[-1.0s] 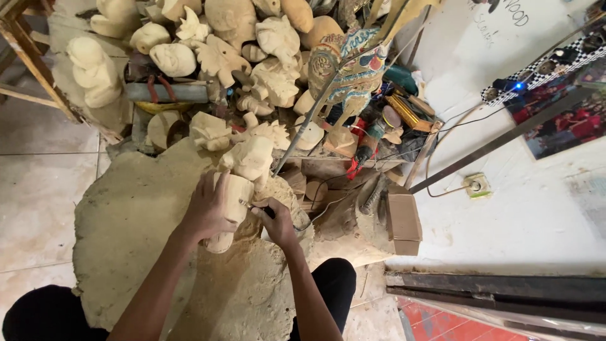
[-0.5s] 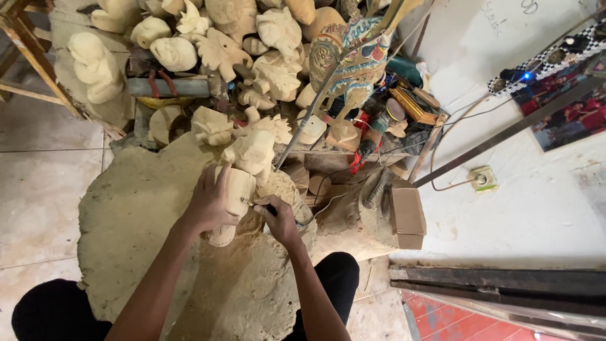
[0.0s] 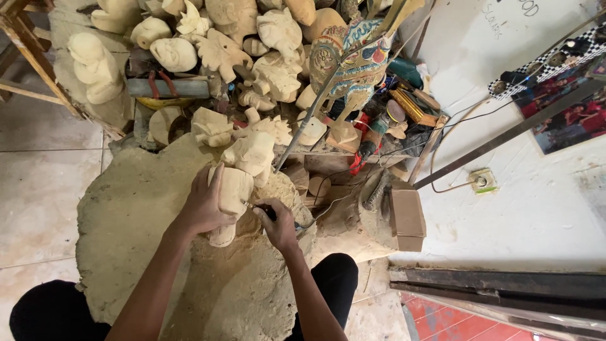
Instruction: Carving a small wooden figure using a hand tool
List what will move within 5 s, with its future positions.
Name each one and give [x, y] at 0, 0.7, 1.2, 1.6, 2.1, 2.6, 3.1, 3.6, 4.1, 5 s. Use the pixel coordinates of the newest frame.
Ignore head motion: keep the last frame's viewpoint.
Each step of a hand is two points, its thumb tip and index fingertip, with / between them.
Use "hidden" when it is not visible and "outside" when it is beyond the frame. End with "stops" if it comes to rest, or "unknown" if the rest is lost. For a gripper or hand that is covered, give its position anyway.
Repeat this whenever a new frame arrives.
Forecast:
left hand: [235, 221]/[223, 162] [230, 206]/[222, 167] [233, 198]/[224, 164] stops

